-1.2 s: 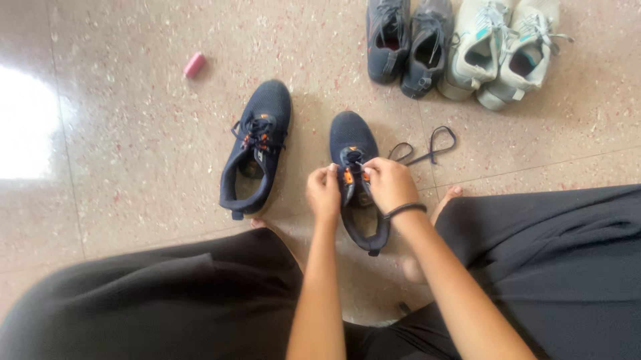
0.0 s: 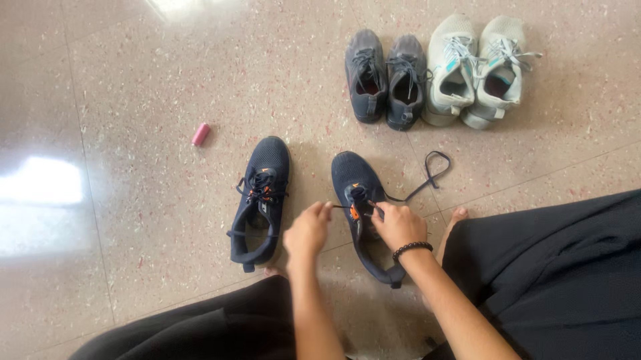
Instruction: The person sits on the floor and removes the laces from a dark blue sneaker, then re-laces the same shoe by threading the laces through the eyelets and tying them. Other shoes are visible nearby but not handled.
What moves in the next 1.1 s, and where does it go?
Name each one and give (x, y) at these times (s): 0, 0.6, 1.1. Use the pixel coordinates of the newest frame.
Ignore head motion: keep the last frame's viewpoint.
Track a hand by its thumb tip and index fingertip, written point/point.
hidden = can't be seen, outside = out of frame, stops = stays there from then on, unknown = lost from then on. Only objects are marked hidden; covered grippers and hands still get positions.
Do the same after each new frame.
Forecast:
left hand: (334, 205)/(332, 216) (349, 202)/(336, 208) (326, 197)/(330, 200)

